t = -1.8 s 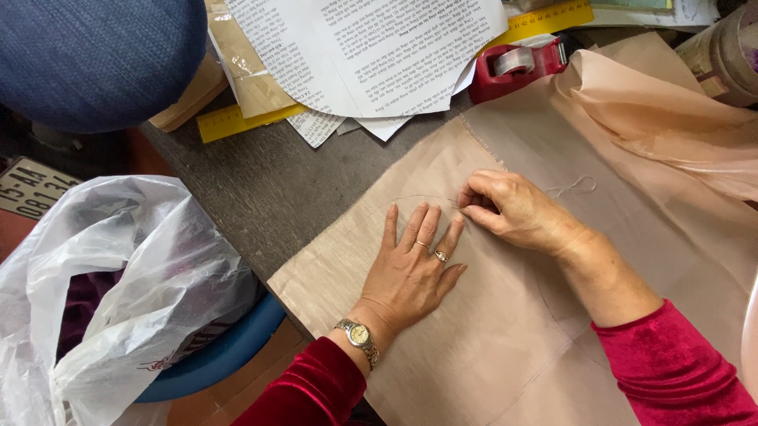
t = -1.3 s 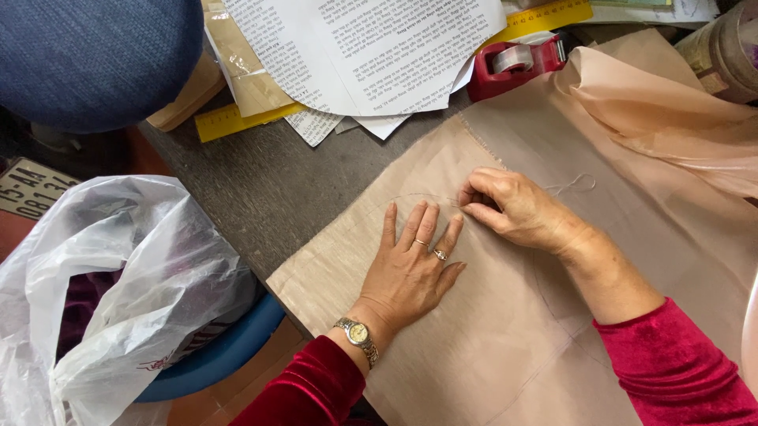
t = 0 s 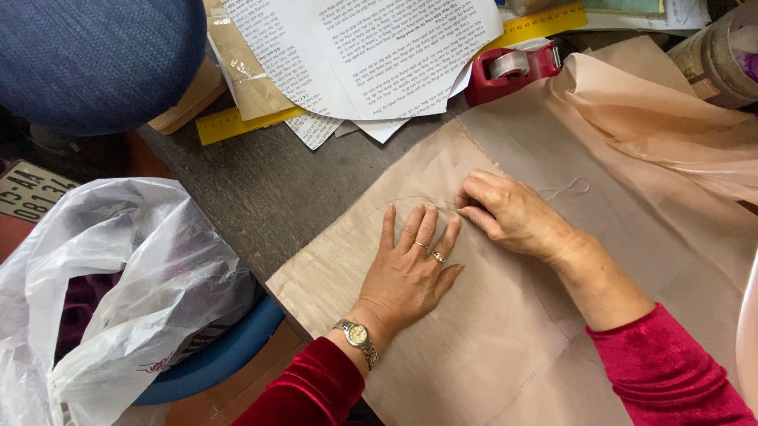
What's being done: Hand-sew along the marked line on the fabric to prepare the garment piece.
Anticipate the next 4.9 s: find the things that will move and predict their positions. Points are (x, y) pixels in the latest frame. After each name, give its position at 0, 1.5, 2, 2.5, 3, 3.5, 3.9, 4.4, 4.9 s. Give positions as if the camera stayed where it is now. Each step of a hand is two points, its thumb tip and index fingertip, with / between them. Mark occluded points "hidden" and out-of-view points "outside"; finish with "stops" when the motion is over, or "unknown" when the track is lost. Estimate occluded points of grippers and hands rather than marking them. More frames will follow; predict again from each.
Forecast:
sewing needle with pale thread: (451, 209) (441, 201) (428, 201) (486, 98) (716, 46) outside outside (743, 63) outside
right hand: (459, 212)/(466, 209) (452, 205)/(449, 194) (433, 207)/(438, 196) (484, 103)/(486, 93) (713, 45)/(713, 57) outside/(721, 93) outside/(732, 100) (746, 67)/(723, 80) outside/(733, 96)

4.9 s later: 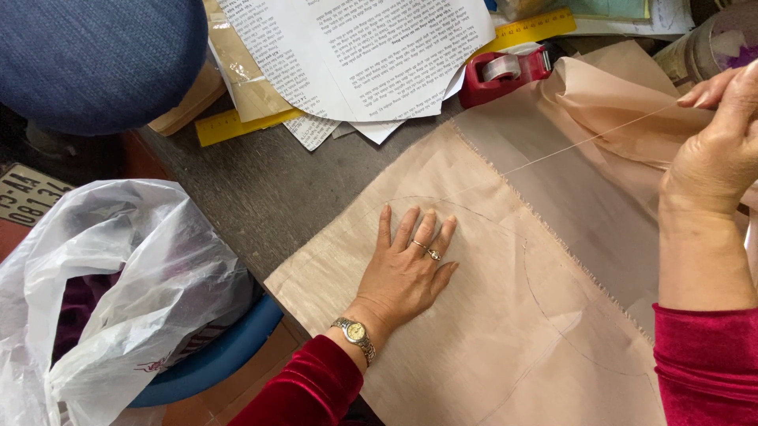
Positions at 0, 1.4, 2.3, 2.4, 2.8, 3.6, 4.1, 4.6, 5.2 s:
sewing needle with pale thread: (754, 62) outside outside outside (511, 218) (442, 210) (421, 205) (423, 211) (424, 211)
left hand: (457, 264)/(453, 221) (457, 268)/(451, 222) (456, 268)/(452, 223) (454, 268)/(450, 221) (462, 278)/(454, 220) (405, 284)/(394, 236) (425, 282)/(412, 228) (427, 278)/(414, 229) (427, 278)/(421, 230)
right hand: (757, 67)/(716, 99) outside outside outside (513, 222)/(515, 223) (449, 214)/(450, 214) (430, 205)/(432, 212) (434, 212)/(433, 217) (434, 215)/(434, 214)

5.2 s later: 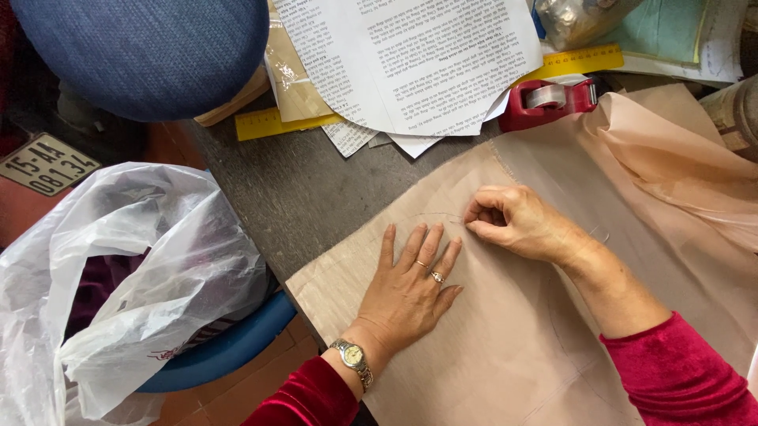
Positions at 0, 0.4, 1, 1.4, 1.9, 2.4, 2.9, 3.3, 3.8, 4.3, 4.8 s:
sewing needle with pale thread: (462, 222) (460, 223) (457, 222) (452, 220) (456, 221) (457, 222) (452, 223) (449, 223) (436, 222) (429, 218) (427, 172)
right hand: (472, 227)/(472, 226) (470, 225)/(471, 226) (465, 225)/(469, 223) (460, 224)/(463, 221) (461, 225)/(467, 222) (460, 223)/(469, 222) (458, 226)/(466, 224) (458, 225)/(466, 223) (444, 226)/(445, 215) (435, 222)/(438, 219) (426, 180)/(430, 176)

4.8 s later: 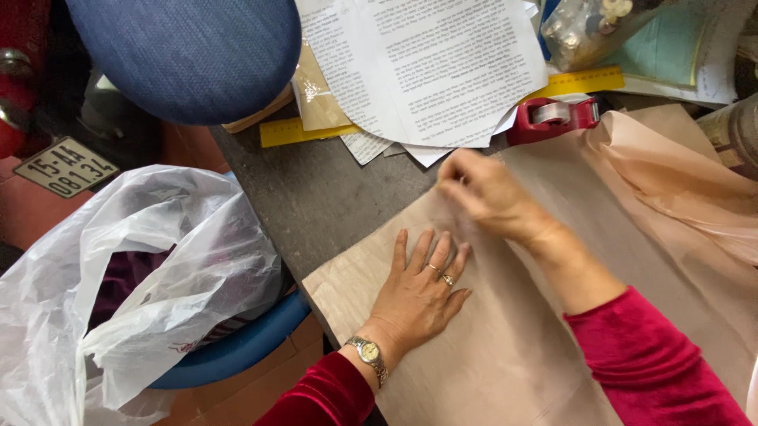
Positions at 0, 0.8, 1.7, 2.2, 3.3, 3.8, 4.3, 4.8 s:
sewing needle with pale thread: (439, 180) (585, 136) (558, 158) (614, 137) outside (692, 165) (611, 197) (536, 227)
right hand: (438, 187)/(442, 183) (581, 142)/(597, 136) (557, 167)/(554, 171) (608, 146)/(611, 151) outside outside outside (534, 228)/(527, 236)

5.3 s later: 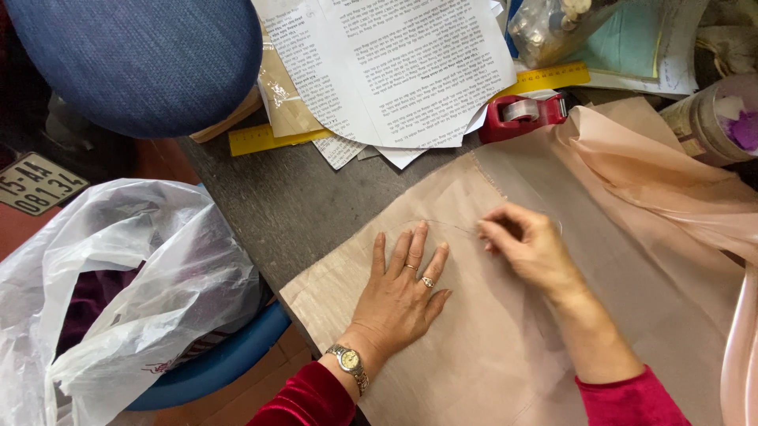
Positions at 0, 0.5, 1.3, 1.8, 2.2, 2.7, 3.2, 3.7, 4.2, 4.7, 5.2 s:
sewing needle with pale thread: (480, 221) (440, 221) (444, 207) (447, 201) (459, 206) (446, 228) (448, 226) (451, 223) (453, 226) (461, 209) (469, 202)
right hand: (480, 227)/(478, 227) (444, 223)/(447, 223) (445, 214)/(453, 216) (447, 207)/(453, 208) (459, 222)/(459, 193) (451, 233)/(447, 226) (449, 231)/(452, 228) (457, 225)/(456, 220) (459, 230)/(458, 222) (466, 214)/(470, 212) (474, 207)/(478, 205)

